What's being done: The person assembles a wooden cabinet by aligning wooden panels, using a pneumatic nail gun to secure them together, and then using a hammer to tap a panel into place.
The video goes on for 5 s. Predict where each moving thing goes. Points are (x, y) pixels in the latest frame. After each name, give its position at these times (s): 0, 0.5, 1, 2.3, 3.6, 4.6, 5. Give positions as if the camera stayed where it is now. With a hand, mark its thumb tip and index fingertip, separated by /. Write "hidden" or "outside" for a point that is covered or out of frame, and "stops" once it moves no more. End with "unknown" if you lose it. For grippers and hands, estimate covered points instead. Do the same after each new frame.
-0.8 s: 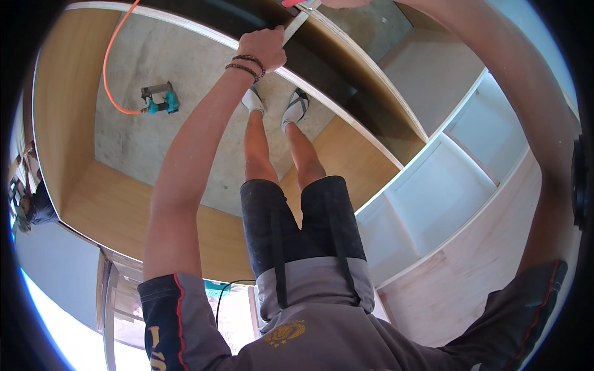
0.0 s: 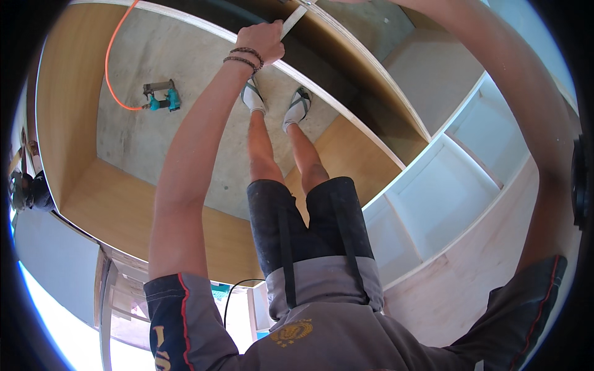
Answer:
hammer with red and black handle: (335, 3) (364, 11) (325, 80) (315, 56) (306, 55) (309, 57) (335, 63)
left hand: (274, 42)/(273, 34) (270, 46)/(264, 22) (260, 75)/(265, 49) (238, 29)/(212, 32) (236, 19)/(211, 34) (225, 60)/(237, 49) (218, 72)/(230, 58)
right hand: outside (375, 38)/(373, 20) (331, 107)/(339, 99) (320, 77)/(331, 77) (317, 73)/(336, 77) (320, 76)/(337, 75) (342, 83)/(351, 86)

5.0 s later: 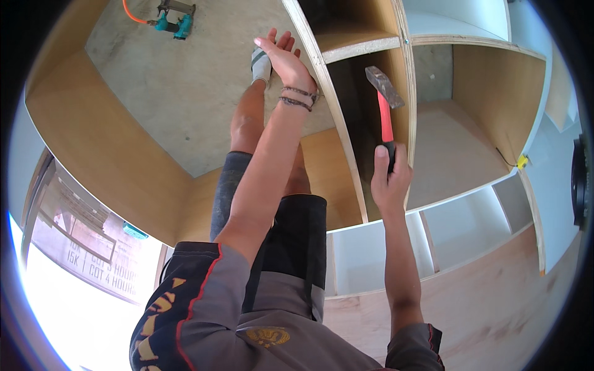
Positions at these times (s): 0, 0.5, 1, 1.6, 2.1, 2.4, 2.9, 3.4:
hammer with red and black handle: (385, 121) (300, 135) (299, 125) (293, 128) (344, 162) (367, 207) (327, 188) (293, 127)
left hand: (258, 38)/(279, 28) (290, 56)/(299, 50) (305, 68)/(313, 67) (305, 67)/(313, 68) (306, 53)/(319, 59) (329, 62)/(315, 59) (231, 122)/(224, 106) (182, 181)/(167, 145)
right hand: (379, 147)/(383, 149) (312, 179)/(325, 153) (308, 167)/(320, 141) (301, 169)/(315, 143) (337, 197)/(354, 195) (357, 239)/(366, 234) (327, 210)/(331, 201) (261, 139)/(268, 126)

